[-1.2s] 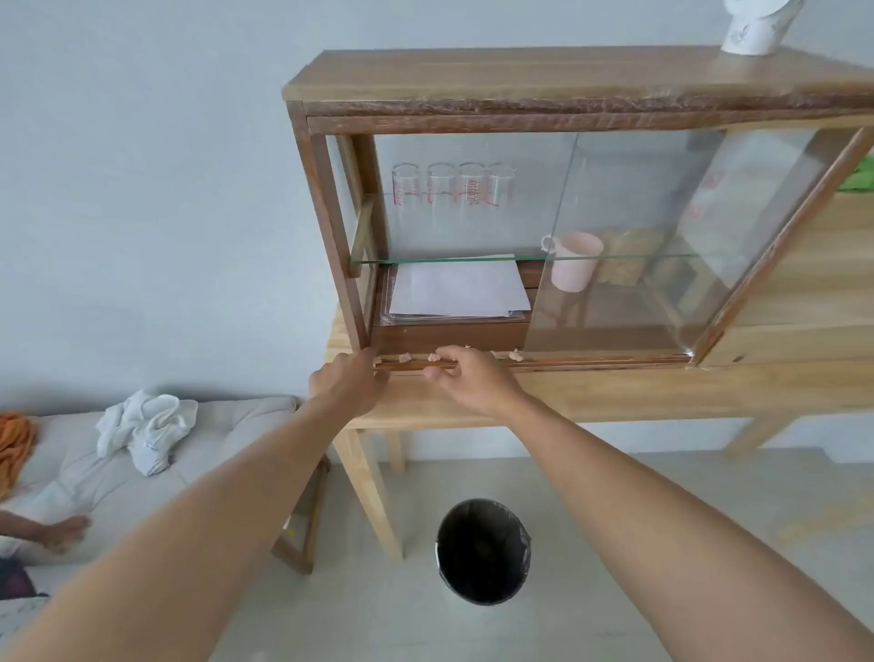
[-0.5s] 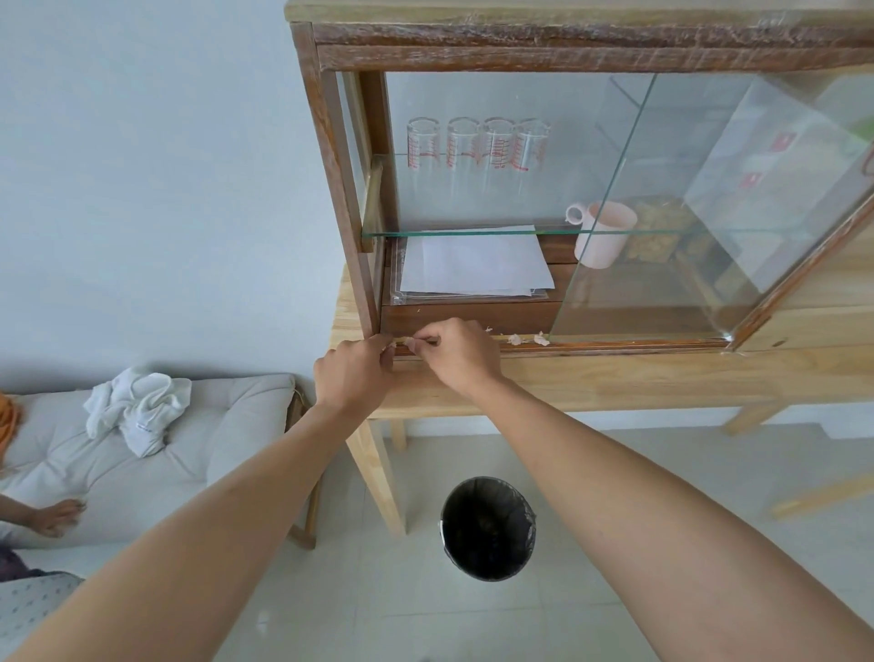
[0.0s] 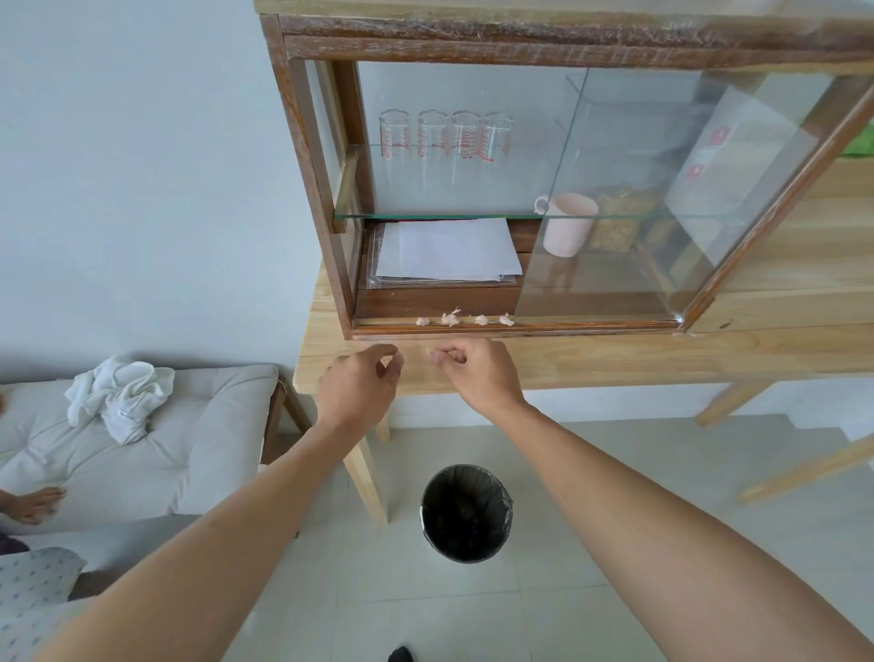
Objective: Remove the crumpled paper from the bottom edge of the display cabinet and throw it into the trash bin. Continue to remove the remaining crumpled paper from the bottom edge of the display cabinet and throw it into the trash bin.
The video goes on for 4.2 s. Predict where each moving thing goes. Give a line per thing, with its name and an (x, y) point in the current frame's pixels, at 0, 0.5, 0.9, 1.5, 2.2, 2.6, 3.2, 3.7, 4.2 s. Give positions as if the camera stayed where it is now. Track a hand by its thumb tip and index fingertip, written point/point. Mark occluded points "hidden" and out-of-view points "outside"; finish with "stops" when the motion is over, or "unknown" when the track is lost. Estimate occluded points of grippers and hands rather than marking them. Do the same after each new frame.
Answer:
crumpled paper ball: (397, 354) (478, 433) (469, 463) (466, 478) hidden hidden hidden hidden hidden
crumpled paper ball: (436, 355) (513, 428) (515, 477) (485, 488) hidden hidden hidden hidden hidden
crumpled paper ball: (422, 321) (422, 321) (422, 321) (422, 321) (422, 321) (422, 321) (419, 322) (426, 333) (458, 424)
crumpled paper ball: (451, 318) (451, 318) (451, 318) (451, 318) (451, 318) (451, 318) (447, 320) (472, 339) (499, 435)
left hand: (399, 353)/(398, 347) (477, 429)/(476, 425) (469, 460)/(472, 465) (462, 466)/(457, 450) (501, 431)/(489, 406) (467, 375)/(454, 347) (419, 322)/(418, 306) (424, 334)/(423, 334) (453, 428)/(453, 424)
right hand: (436, 350)/(434, 357) (515, 423)/(516, 433) (518, 477)/(519, 487) (509, 478)/(516, 477) (549, 425)/(551, 413) (519, 373)/(521, 361) (444, 319)/(445, 309) (468, 339)/(468, 340) (506, 406)/(500, 408)

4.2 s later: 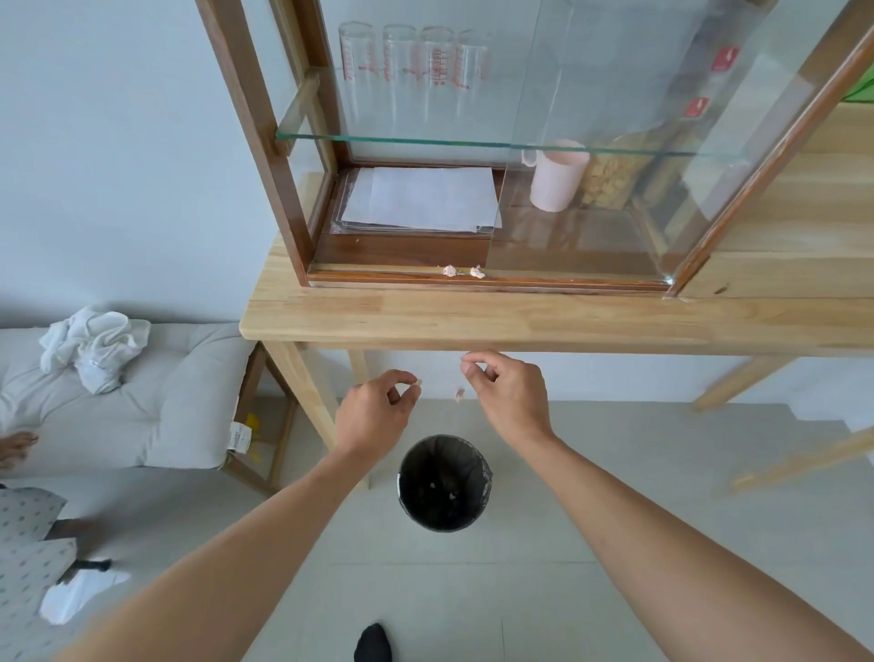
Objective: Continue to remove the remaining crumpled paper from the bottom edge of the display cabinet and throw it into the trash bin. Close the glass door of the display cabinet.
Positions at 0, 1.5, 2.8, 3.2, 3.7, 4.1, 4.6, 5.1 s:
crumpled paper ball: (449, 272) (449, 272) (439, 311) (451, 383) (438, 424) (429, 466) hidden hidden
crumpled paper ball: (477, 272) (477, 272) (498, 304) (515, 369) (486, 439) (453, 471) hidden hidden
left hand: (412, 386)/(413, 382) (420, 324)/(414, 311) (444, 307)/(439, 302) (447, 382)/(444, 376) (442, 419)/(442, 415) (427, 415)/(422, 399) (430, 365)/(423, 343) (325, 250)/(269, 198)
right hand: (470, 365)/(464, 367) (469, 335)/(473, 355) (505, 308)/(499, 306) (518, 370)/(514, 372) (484, 434)/(490, 440) (474, 427)/(484, 418) (502, 365)/(511, 358) (545, 242)/(562, 193)

